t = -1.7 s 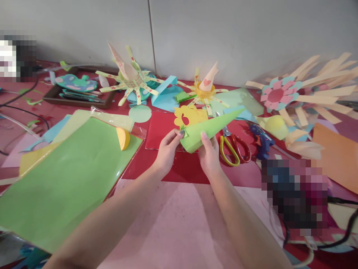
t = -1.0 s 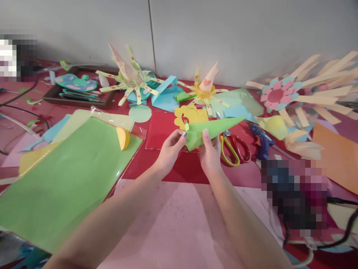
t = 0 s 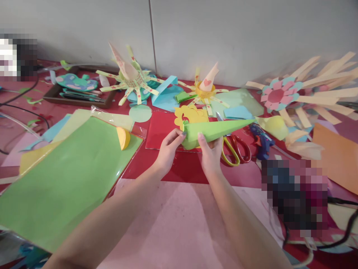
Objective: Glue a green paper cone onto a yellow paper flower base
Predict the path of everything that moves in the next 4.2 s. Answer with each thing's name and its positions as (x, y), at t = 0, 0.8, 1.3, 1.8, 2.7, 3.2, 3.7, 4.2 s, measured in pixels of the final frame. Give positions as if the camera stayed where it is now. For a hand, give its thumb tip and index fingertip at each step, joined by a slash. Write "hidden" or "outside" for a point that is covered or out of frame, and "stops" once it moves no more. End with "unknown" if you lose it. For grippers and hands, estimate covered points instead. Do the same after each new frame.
left hand: (185, 133)/(181, 141) (186, 132)/(179, 142) (186, 132)/(180, 142) (184, 130)/(178, 142) (190, 137)/(184, 144) (188, 134)/(187, 143) (190, 134)/(188, 142) (193, 136)/(186, 143)

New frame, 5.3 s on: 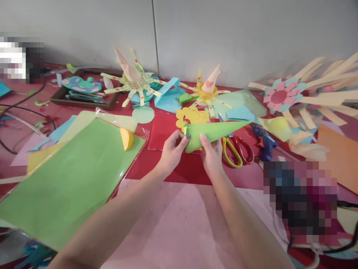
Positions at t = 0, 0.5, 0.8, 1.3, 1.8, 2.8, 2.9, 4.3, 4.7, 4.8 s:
right hand: (200, 135)/(206, 124) (207, 131)/(208, 121) (199, 135)/(212, 118) (201, 134)/(217, 118) (202, 133)/(219, 117) (198, 135)/(213, 118) (198, 135)/(213, 118) (196, 138)/(209, 117) (197, 135)/(212, 117) (199, 134)/(213, 117)

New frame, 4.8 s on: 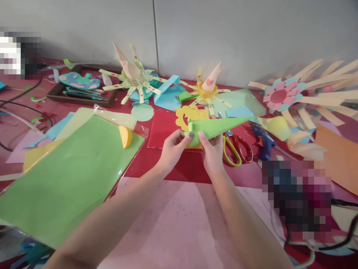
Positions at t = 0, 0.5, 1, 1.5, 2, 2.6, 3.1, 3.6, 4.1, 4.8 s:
left hand: (193, 132)/(185, 142) (186, 129)/(181, 140) (188, 134)/(182, 140) (185, 129)/(182, 138) (192, 131)/(185, 141) (192, 134)/(183, 142) (190, 131)/(182, 142) (184, 127)/(183, 139) (189, 134)/(183, 143) (190, 134)/(184, 142)
right hand: (199, 132)/(213, 115) (197, 133)/(206, 120) (197, 134)/(208, 119) (198, 133)/(208, 119) (196, 134)/(206, 119) (195, 135)/(207, 117) (193, 136)/(203, 119) (192, 136)/(199, 123) (196, 135)/(201, 120) (200, 133)/(202, 123)

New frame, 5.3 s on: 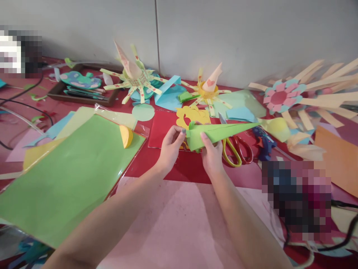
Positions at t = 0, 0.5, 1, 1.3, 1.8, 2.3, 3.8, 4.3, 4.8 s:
left hand: (185, 129)/(183, 136) (193, 130)/(184, 143) (189, 129)/(179, 143) (188, 129)/(181, 142) (187, 130)/(179, 142) (185, 128)/(183, 139) (191, 130)/(184, 141) stops
right hand: (200, 133)/(202, 125) (197, 135)/(201, 124) (193, 137)/(198, 125) (194, 136)/(197, 126) (196, 136)/(200, 122) (200, 134)/(204, 125) (200, 134)/(204, 123) (198, 134)/(202, 124) (196, 135)/(201, 123)

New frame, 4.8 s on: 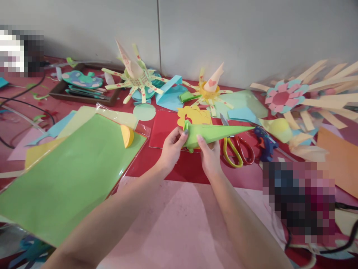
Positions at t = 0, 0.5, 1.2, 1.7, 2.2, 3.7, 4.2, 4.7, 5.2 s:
green paper cone: (210, 134) (208, 133) (210, 131) (215, 132) (216, 131) (211, 133) (216, 131) (194, 127) (162, 126)
left hand: (190, 130)/(182, 142) (183, 127)/(183, 137) (184, 128)/(185, 135) (192, 133)/(185, 141) (188, 130)/(185, 140) (194, 134)/(186, 144) (191, 130)/(190, 140) (175, 123)/(175, 130) (173, 128)/(172, 126)
right hand: (198, 135)/(202, 123) (196, 136)/(202, 124) (203, 133)/(208, 121) (204, 133)/(210, 123) (201, 134)/(209, 124) (197, 136)/(201, 126) (200, 135)/(205, 125) (220, 135)/(219, 121) (201, 136)/(197, 132)

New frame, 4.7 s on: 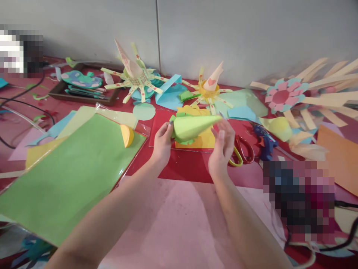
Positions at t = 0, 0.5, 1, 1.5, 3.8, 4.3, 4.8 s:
green paper cone: (193, 126) (161, 125) (169, 127) (166, 125) (171, 126) (192, 138) (190, 144)
yellow paper flower ring: (189, 111) (189, 111) (193, 118) (212, 106) (202, 175) stops
yellow paper sheet: (204, 139) (204, 139) (204, 139) (204, 139) (231, 102) (235, 100) (235, 100)
left hand: (175, 123)/(175, 130) (173, 127)/(172, 126) (174, 128)/(173, 126) (172, 128)/(171, 125) (172, 126)/(170, 124) (183, 127)/(179, 135) (183, 128)/(179, 137)
right hand: (220, 133)/(218, 120) (200, 135)/(197, 131) (198, 130)/(193, 132) (229, 115)/(223, 113) (251, 95)/(252, 93) (209, 126)/(197, 132) (199, 133)/(195, 135)

